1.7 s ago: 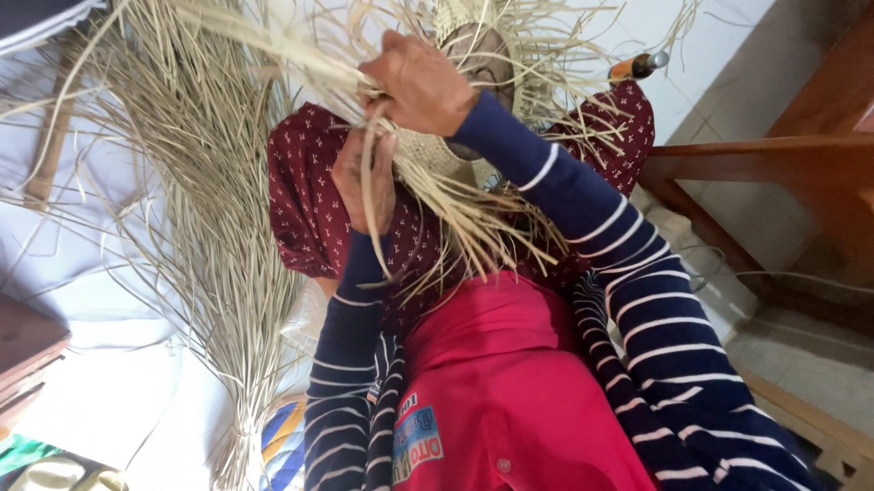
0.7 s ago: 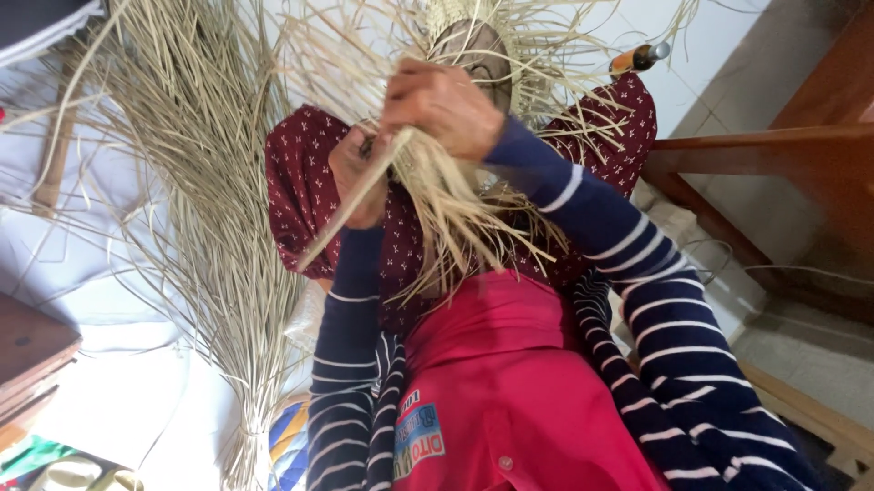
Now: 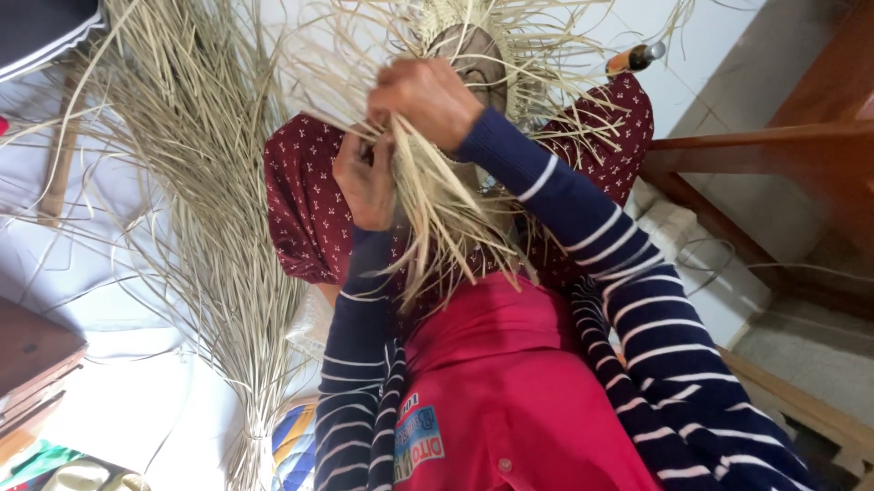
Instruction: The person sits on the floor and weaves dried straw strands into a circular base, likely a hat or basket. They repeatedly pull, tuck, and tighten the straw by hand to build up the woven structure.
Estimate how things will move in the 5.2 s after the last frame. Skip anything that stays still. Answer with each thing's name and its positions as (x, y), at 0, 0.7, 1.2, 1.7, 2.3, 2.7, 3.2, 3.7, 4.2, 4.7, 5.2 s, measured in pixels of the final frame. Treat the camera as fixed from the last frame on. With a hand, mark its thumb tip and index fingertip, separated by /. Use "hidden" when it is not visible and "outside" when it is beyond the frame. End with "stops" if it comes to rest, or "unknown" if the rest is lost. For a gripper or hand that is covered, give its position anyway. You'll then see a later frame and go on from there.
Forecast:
left hand: (387, 132)/(386, 119) (394, 129)/(387, 118) (391, 133)/(378, 125) (391, 133)/(384, 121) (394, 129)/(388, 148) (399, 127)/(397, 117) (389, 127)/(386, 127) (390, 129)/(381, 125) (393, 123)/(391, 144) (392, 119)/(377, 160) (388, 127)/(371, 160)
right hand: (386, 98)/(382, 107) (410, 103)/(387, 93) (367, 93)/(384, 88) (383, 126)/(393, 117) (407, 140)/(405, 136) (385, 108)/(394, 96) (358, 94)/(375, 95) (406, 140)/(411, 118) (384, 127)/(396, 114) (399, 104)/(402, 95) (387, 112)/(398, 82)

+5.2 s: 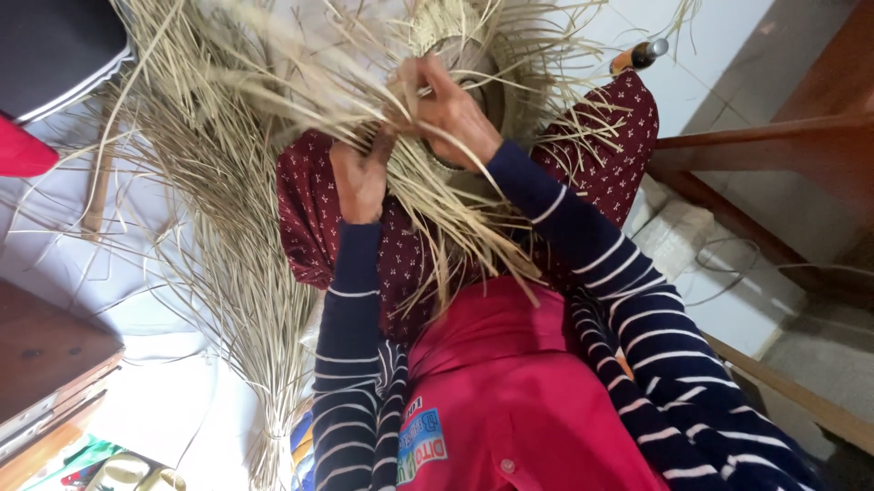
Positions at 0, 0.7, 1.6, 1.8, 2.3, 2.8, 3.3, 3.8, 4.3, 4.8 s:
partly woven straw hat on a round mold: (452, 101) (456, 112) (443, 100) (445, 98) (443, 100) (449, 98) (446, 104) (440, 115) (448, 116) (443, 105)
left hand: (392, 138)/(378, 171) (397, 134)/(395, 143) (389, 131)/(378, 124) (388, 129)/(378, 113) (401, 113)/(378, 130) (406, 108)/(392, 111) (405, 120)/(381, 138) (300, 83)/(340, 105) (418, 117)/(372, 128) (397, 105)/(369, 115)
right hand: (390, 124)/(399, 95) (398, 123)/(408, 123) (393, 119)/(397, 120) (396, 110)/(396, 115) (354, 39)/(365, 54) (413, 109)/(394, 102) (375, 99)/(393, 92) (441, 210)/(455, 246) (428, 153)/(420, 147) (415, 79)/(430, 98)

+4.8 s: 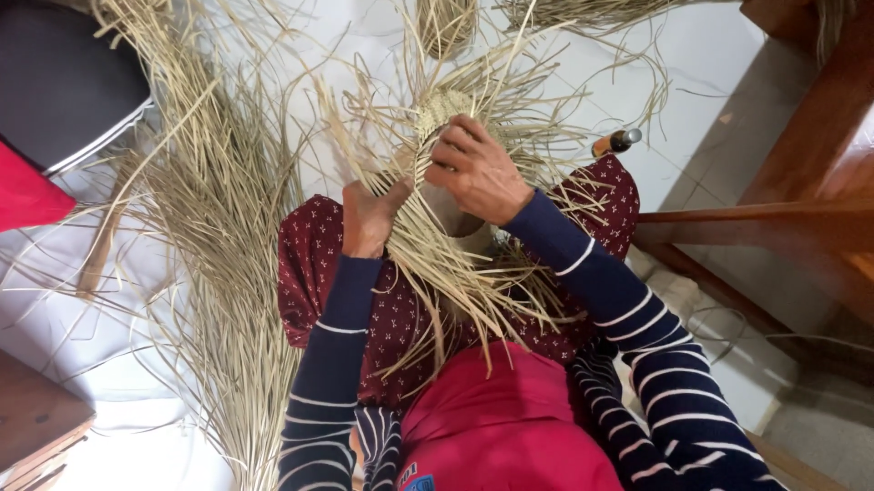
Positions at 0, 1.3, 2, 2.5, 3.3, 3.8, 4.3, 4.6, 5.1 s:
partly woven straw hat on a round mold: (452, 180) (460, 192) (451, 189) (453, 186) (459, 176) (464, 172) (458, 175) (454, 174) (424, 191)
left hand: (413, 178)/(386, 186) (422, 195)/(392, 198) (401, 186)/(385, 191) (379, 220)/(373, 216) (415, 183)/(376, 197) (408, 198)/(402, 189) (408, 190)/(396, 196) (423, 172)/(378, 186) (203, 199)/(205, 206)
right hand: (430, 159)/(441, 174) (359, 269)/(362, 271) (356, 276)/(372, 282) (350, 293)/(363, 293) (506, 102)/(497, 44) (402, 180)/(404, 165) (548, 138)/(555, 134) (540, 136)/(561, 113) (469, 85)/(446, 83)

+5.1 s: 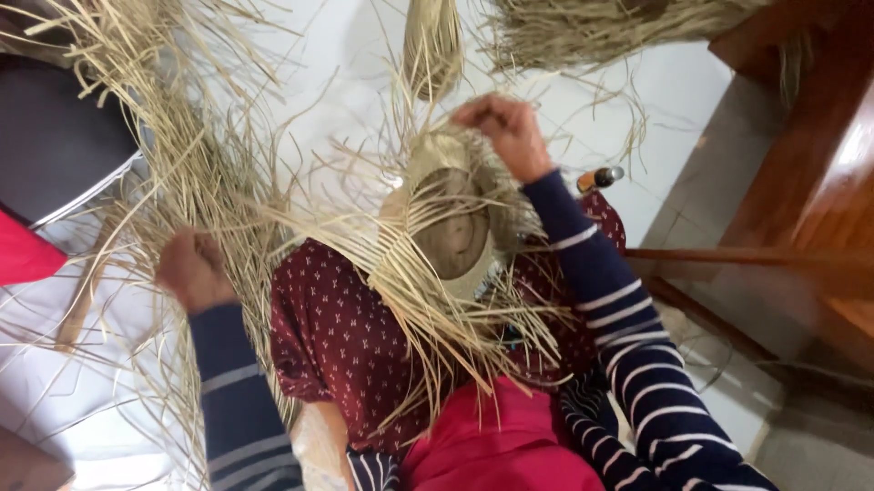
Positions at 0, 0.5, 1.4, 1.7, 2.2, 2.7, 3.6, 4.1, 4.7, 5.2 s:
single long straw strand: hidden hidden (435, 112) (415, 222) (485, 227) (437, 185) (374, 240) hidden hidden hidden
left hand: (203, 233)/(206, 241) (223, 339)/(227, 337) (232, 336)/(232, 327) (396, 302)/(396, 265) (293, 279)/(304, 281) (260, 284)/(276, 277) (334, 289)/(331, 275) (368, 246)/(366, 242) (359, 251)/(353, 246) (363, 250)/(359, 240)
right hand: (472, 121)/(450, 120) (437, 72)/(438, 80) (451, 66)/(449, 72) (451, 236)/(438, 239) (655, 202)/(687, 200) (588, 136)/(590, 149) (380, 235)/(384, 234) (436, 189)/(406, 181) (367, 266)/(371, 236) (365, 256)/(368, 246)

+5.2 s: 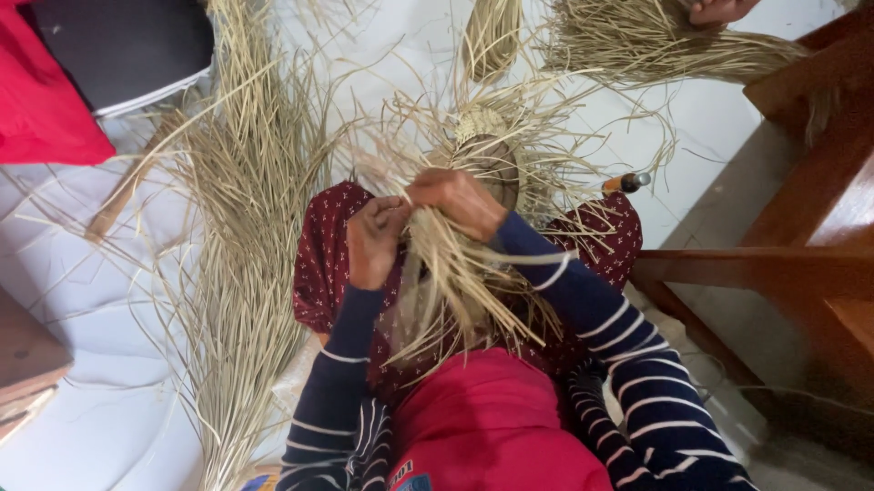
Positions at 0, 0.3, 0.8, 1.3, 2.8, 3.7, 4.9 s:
left hand: (407, 209)/(402, 201) (403, 217)/(406, 208) (402, 210)/(402, 210) (413, 207)/(409, 208) (417, 201)/(412, 195) (426, 196)/(419, 198) (437, 182)/(436, 194)
right hand: (404, 218)/(407, 211) (406, 202)/(404, 195) (392, 205)/(402, 180) (412, 199)/(408, 194) (437, 218)/(424, 205) (423, 177)/(429, 180) (439, 192)/(442, 192)

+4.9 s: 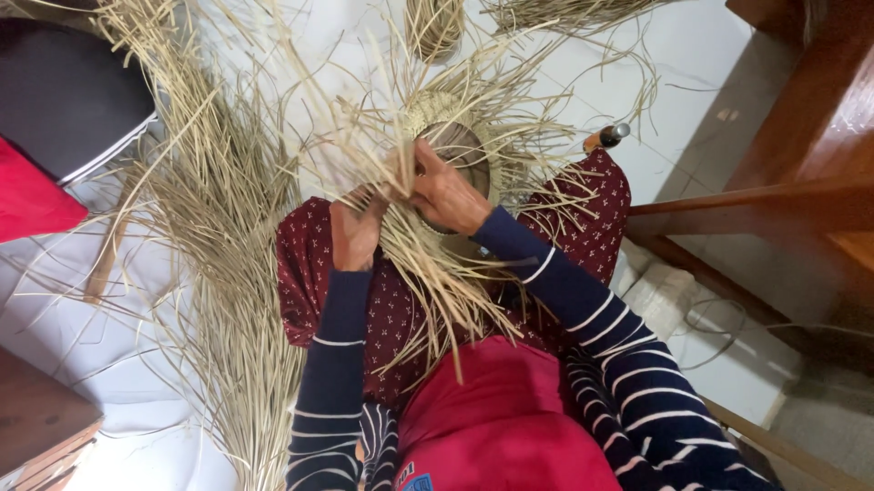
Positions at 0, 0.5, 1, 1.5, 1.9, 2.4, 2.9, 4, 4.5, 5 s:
partly woven straw hat on a round mold: (442, 180) (443, 179) (445, 178) (446, 175) (448, 177) (451, 180) (452, 179) (457, 204) (451, 205) (448, 212)
left hand: (390, 183)/(392, 196) (392, 187)/(392, 191) (395, 191)/(385, 206) (394, 187)/(383, 205) (401, 187)/(380, 202) (410, 177)/(369, 186) (415, 178)/(368, 184) (516, 302)/(528, 298) (538, 303)/(544, 312) (503, 272)/(516, 280)
right hand: (398, 192)/(402, 190) (388, 187)/(404, 178) (381, 170)/(391, 163) (415, 189)/(420, 192) (384, 152)/(404, 145) (416, 209)/(430, 205) (477, 302)/(471, 299) (564, 291)/(564, 290) (552, 302)/(567, 308) (513, 269)/(522, 278)

